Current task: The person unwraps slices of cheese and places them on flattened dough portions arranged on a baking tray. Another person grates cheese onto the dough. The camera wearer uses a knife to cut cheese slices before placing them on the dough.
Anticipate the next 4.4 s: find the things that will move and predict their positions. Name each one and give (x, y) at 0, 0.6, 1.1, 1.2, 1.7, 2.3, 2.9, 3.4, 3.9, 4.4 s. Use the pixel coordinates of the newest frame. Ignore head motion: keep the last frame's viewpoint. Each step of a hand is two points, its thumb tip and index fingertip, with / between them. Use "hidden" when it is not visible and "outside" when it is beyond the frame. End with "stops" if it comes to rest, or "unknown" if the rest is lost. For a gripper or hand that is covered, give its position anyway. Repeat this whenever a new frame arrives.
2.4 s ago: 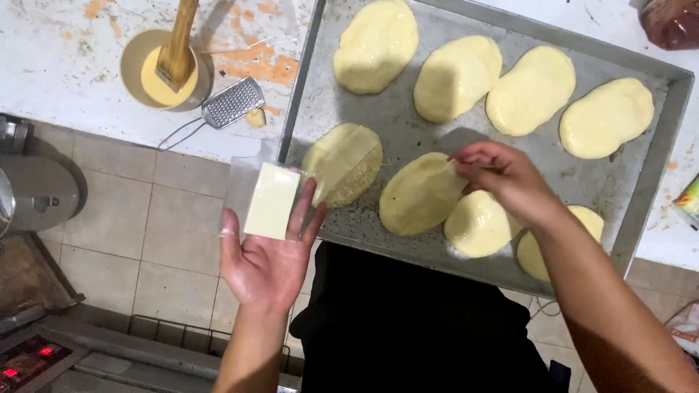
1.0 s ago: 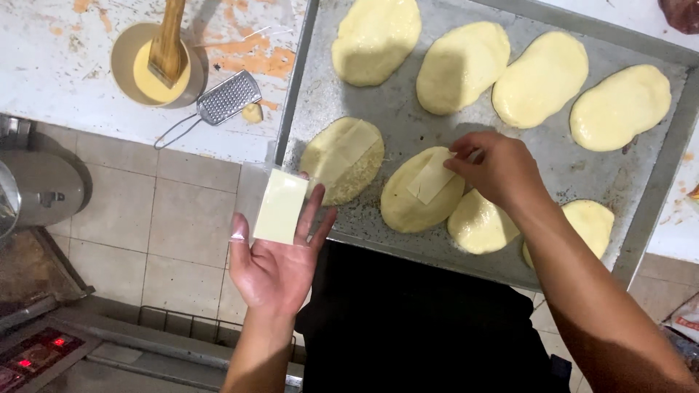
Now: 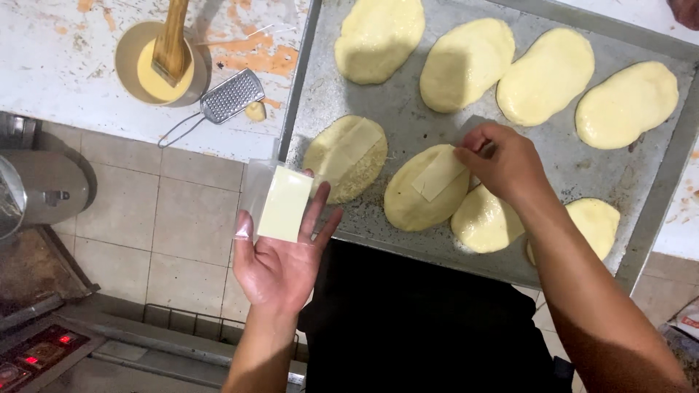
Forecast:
half slice of cheese: (285, 204) (284, 204) (281, 203) (285, 201) (311, 194) (408, 233) (449, 313) (384, 277) (362, 268) (404, 221)
clear plastic cheese wrapper: (273, 199) (271, 199) (268, 198) (272, 196) (299, 184) (400, 229) (444, 286) (404, 246) (307, 228) (267, 204)
left hand: (242, 215)/(286, 177) (240, 216)/(285, 176) (237, 214)/(283, 175) (240, 212)/(286, 175) (263, 199)/(309, 160) (373, 261)/(417, 205) (437, 281)/(464, 277) (382, 243)/(402, 254) (300, 183)/(332, 214) (263, 165)/(302, 194)
right hand: (458, 155)/(467, 156) (430, 198)/(429, 190) (437, 200)/(433, 197) (429, 202)/(420, 185) (500, 191)/(493, 165) (457, 251)/(458, 222) (472, 320)/(462, 302) (410, 277)/(412, 280) (370, 280)/(378, 268) (417, 217)/(425, 212)

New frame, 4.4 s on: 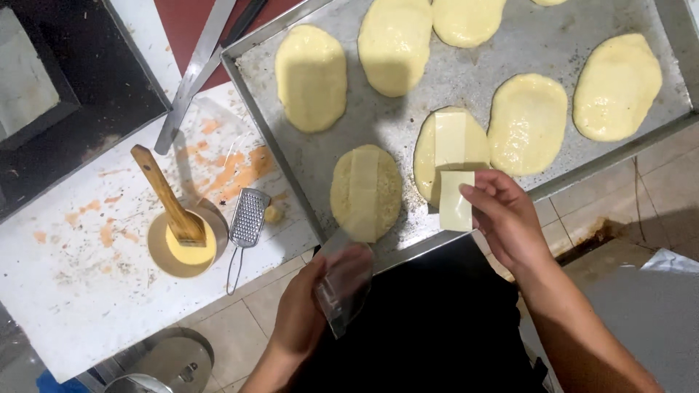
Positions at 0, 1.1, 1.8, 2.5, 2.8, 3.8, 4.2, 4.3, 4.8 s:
half slice of cheese: (457, 200) (450, 185) stops
clear plastic cheese wrapper: (343, 282) (322, 286) (325, 287) (321, 288) (317, 288) (310, 289) stops
left hand: (316, 256)/(361, 251) (298, 269)/(339, 258) (297, 268)/(338, 258) (291, 271)/(334, 260) (288, 272)/(329, 259) (280, 271)/(318, 256) stops
right hand: (465, 191)/(469, 181) (458, 177)/(464, 168) (458, 180)/(465, 173) (459, 187)/(464, 162) (461, 188)/(460, 163) (463, 122)/(464, 116) (442, 162)/(440, 138) (443, 170)/(441, 143) (450, 189)/(449, 154)

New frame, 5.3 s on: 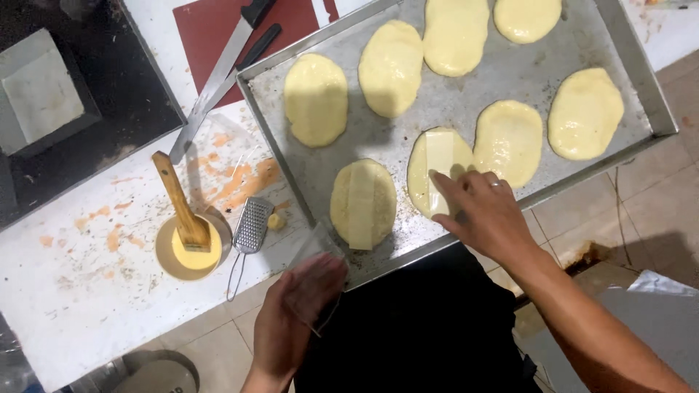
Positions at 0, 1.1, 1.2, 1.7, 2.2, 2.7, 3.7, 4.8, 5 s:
clear plastic cheese wrapper: (317, 278) (639, 188) (656, 191) (611, 199) (625, 187) outside hidden hidden outside
left hand: (290, 268)/(327, 255) (620, 232)/(684, 203) (622, 227)/(686, 202) (599, 241)/(640, 184) (612, 202)/(624, 156) outside outside outside outside
right hand: (437, 221)/(434, 174) (693, 166)/(618, 170) outside/(635, 166) (626, 192)/(623, 189) (610, 191)/(600, 179) (693, 104)/(667, 94) outside outside outside

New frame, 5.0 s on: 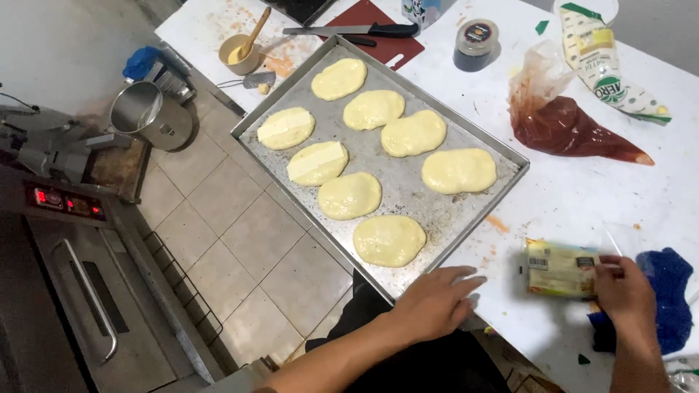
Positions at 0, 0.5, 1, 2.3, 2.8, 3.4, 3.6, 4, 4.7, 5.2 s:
packet of cheese slices: (562, 271) (584, 276) (545, 268) (549, 274) (543, 263) (529, 239) stops
wrapped square cheese slice: hidden hidden hidden hidden (585, 284) (605, 292) (581, 285) (512, 282) (495, 279) (532, 315)
left hand: (472, 303)/(484, 279) (433, 302)/(446, 303) (408, 282)/(423, 286) (523, 305)/(560, 257) (529, 288)/(546, 237) (575, 291)/(563, 277) (544, 279)/(530, 265) (506, 268)/(501, 268) (480, 278)/(497, 268) (512, 303)/(523, 280)
right hand: (601, 269)/(598, 266) (621, 285)/(630, 285) (576, 270)/(580, 272) (563, 276)/(582, 265) (605, 290)/(619, 279) (616, 312)/(625, 291) (588, 306)/(604, 294) (565, 310)/(550, 303) (495, 285)/(506, 279) (570, 313)/(577, 308)

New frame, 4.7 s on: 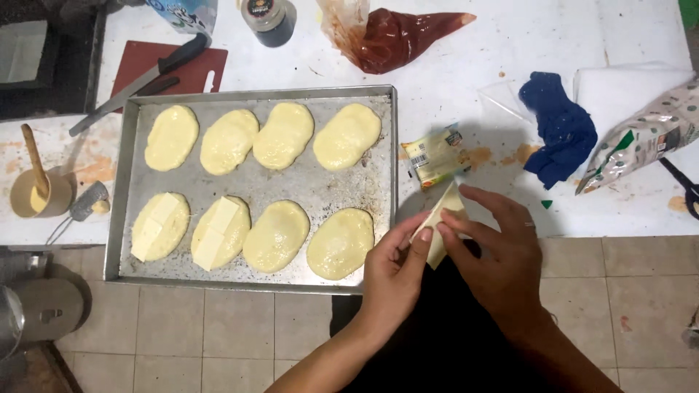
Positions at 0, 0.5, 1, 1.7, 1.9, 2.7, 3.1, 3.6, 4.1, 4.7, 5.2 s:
wrapped square cheese slice: (439, 222) (487, 222) (497, 237) (438, 210) (431, 205) (410, 213) (407, 226) (389, 232) (386, 249) (403, 245) (423, 258)
left hand: (427, 234)/(433, 210) (467, 231)/(459, 201) (486, 235)/(479, 214) (435, 219)/(418, 200) (432, 207)/(430, 202) (400, 224)/(409, 223) (417, 249)/(411, 220) (403, 257)/(396, 227) (405, 268)/(397, 233) (417, 261)/(393, 229) (404, 242)/(411, 238)
right hand: (443, 226)/(447, 215) (509, 194)/(511, 187) (499, 205)/(522, 217) (459, 171)/(463, 192) (452, 173)/(459, 183) (447, 214)/(460, 213) (449, 205)/(458, 217) (450, 220)/(440, 203) (442, 244)/(440, 229) (439, 220)/(432, 196) (445, 209)/(444, 233)

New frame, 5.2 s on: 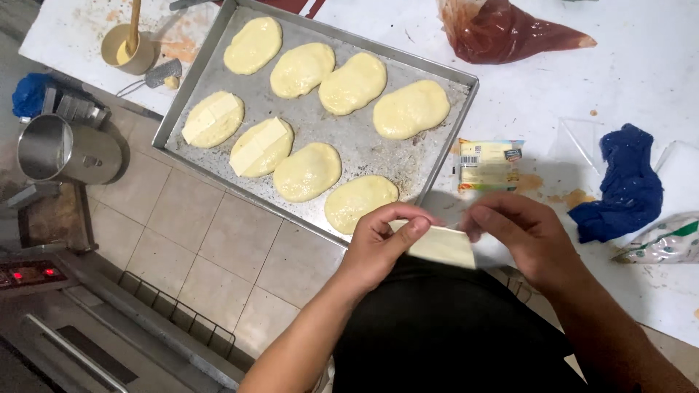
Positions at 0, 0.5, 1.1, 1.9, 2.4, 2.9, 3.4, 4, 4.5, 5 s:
wrapped square cheese slice: (437, 243) (446, 253) (443, 243) (447, 234) (443, 234) (450, 236) (433, 207) (437, 235) (458, 230) (461, 224)
left hand: (427, 220)/(435, 221) (437, 241)/(446, 240) (440, 222)/(432, 192) (431, 226)/(430, 194) (443, 225)/(437, 187) (434, 223)/(432, 197) (418, 209)/(404, 184) (428, 222)/(426, 199) (451, 228)/(423, 173) (464, 230)/(467, 223)
right hand: (478, 209)/(466, 230) (467, 244)/(461, 246) (472, 224)/(472, 207) (461, 218)/(458, 199) (449, 220)/(454, 204) (488, 215)/(490, 194) (469, 210)/(477, 195) (492, 218)/(489, 180) (491, 224)/(493, 180) (498, 218)/(499, 179)

